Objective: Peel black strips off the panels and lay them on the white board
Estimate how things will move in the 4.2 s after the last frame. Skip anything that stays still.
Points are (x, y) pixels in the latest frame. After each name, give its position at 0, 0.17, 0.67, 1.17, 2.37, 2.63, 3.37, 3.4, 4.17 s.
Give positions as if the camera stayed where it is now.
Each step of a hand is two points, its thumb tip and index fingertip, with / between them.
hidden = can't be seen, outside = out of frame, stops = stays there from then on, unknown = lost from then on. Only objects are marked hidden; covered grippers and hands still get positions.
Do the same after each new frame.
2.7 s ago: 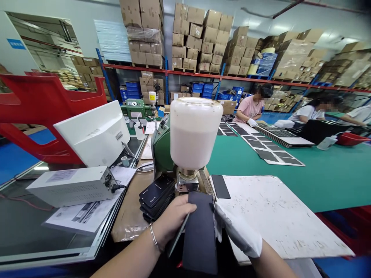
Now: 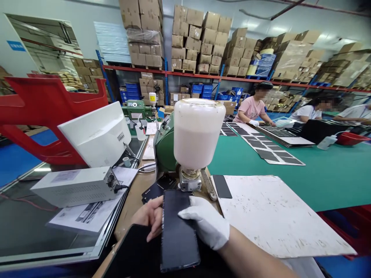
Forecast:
black rectangular panel: (179, 230) (165, 234) (238, 191) (238, 186) stops
black rectangular panel: hidden hidden (168, 244) hidden (201, 203) (153, 210) (207, 226) (205, 227) (204, 218)
black rectangular panel: hidden hidden hidden hidden hidden (122, 265) (181, 235) (177, 238) (168, 257)
right hand: (180, 217)/(175, 210) (164, 221)/(156, 210) (233, 182)/(231, 178) (214, 189)/(212, 187) (217, 200)/(219, 205) (172, 204)/(168, 212) (211, 195)/(199, 196) (208, 195)/(196, 195) (214, 206)/(215, 204)

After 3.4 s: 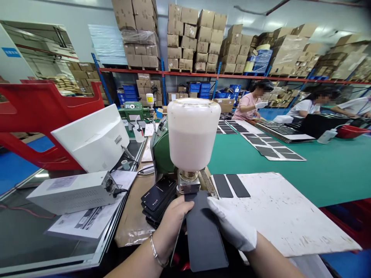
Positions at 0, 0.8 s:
black rectangular panel: (205, 231) (204, 221)
black rectangular panel: (176, 244) (167, 264)
left hand: (195, 203)/(199, 202) (194, 241)/(198, 238)
right hand: (206, 198)/(194, 198) (213, 209)/(214, 206)

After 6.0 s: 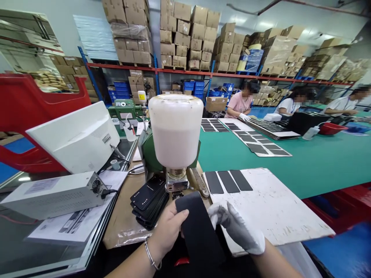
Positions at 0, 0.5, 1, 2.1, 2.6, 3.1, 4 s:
black rectangular panel: (200, 230) (188, 219) (209, 205) (156, 222) (199, 226) (140, 256) (181, 205)
left hand: (189, 210)/(192, 206) (177, 222)/(178, 220) (192, 218)/(194, 205) (150, 229)/(156, 237) (191, 205)/(193, 204) (140, 228)/(146, 219) (162, 205)/(168, 203)

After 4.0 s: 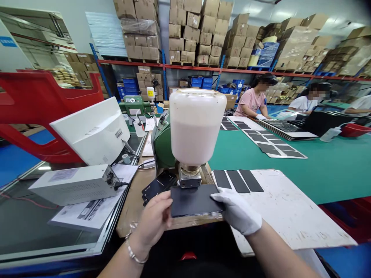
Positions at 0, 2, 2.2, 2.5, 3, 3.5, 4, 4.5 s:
black rectangular panel: (196, 200) (240, 215) (243, 217) stops
black rectangular panel: hidden hidden hidden (161, 182) (180, 254) (207, 230) (216, 198) (148, 212)
black rectangular panel: hidden hidden hidden hidden hidden (169, 243) (170, 246) (116, 275)
left hand: (175, 200)/(181, 198) (165, 188)/(161, 186) (168, 185)/(160, 183) (162, 188)/(156, 187) (178, 254)/(186, 246) (163, 224)/(182, 221) (198, 207)/(197, 213) (135, 221)/(137, 233)

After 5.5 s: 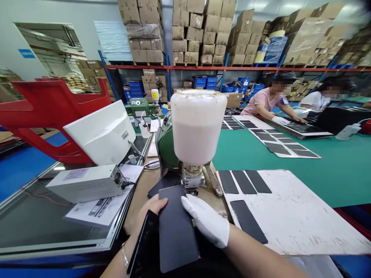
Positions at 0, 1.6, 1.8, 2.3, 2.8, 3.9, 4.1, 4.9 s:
black rectangular panel: (177, 228) (153, 216) (173, 212) (200, 233) (202, 223) (261, 219) (271, 219) (271, 219)
black rectangular panel: (144, 244) hidden hidden (164, 256) (145, 240) (185, 241) (189, 247) (216, 220)
left hand: (171, 198)/(174, 194) (134, 217)/(139, 226) (154, 215)/(156, 227) (197, 215)/(199, 225) (177, 195)/(194, 193) (174, 220)/(197, 223) (184, 224)/(200, 230) (187, 209)/(195, 217)
right hand: (182, 197)/(173, 200) (174, 204)/(166, 208) (195, 199)/(188, 206) (207, 238)/(204, 227) (195, 206)/(193, 201) unknown

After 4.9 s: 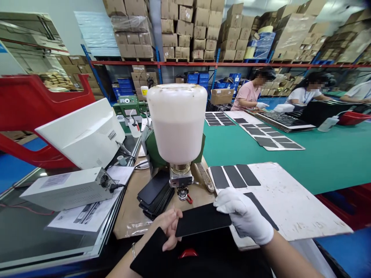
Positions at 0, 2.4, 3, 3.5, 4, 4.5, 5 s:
black rectangular panel: (204, 219) (151, 237) (200, 219) (185, 200) (134, 223) (194, 227) (161, 231)
black rectangular panel: (152, 253) hidden (161, 266) (140, 252) (143, 245) (146, 239) (140, 247)
left hand: (176, 210)/(184, 218) (146, 209)/(150, 204) (191, 240)/(194, 236) (162, 199)/(165, 207) unknown
right hand: (225, 208)/(222, 212) (155, 205)/(153, 212) (211, 201)/(216, 200) (197, 197)/(193, 196) (157, 212)/(150, 209) (194, 228)/(191, 220) (161, 211)/(156, 204)

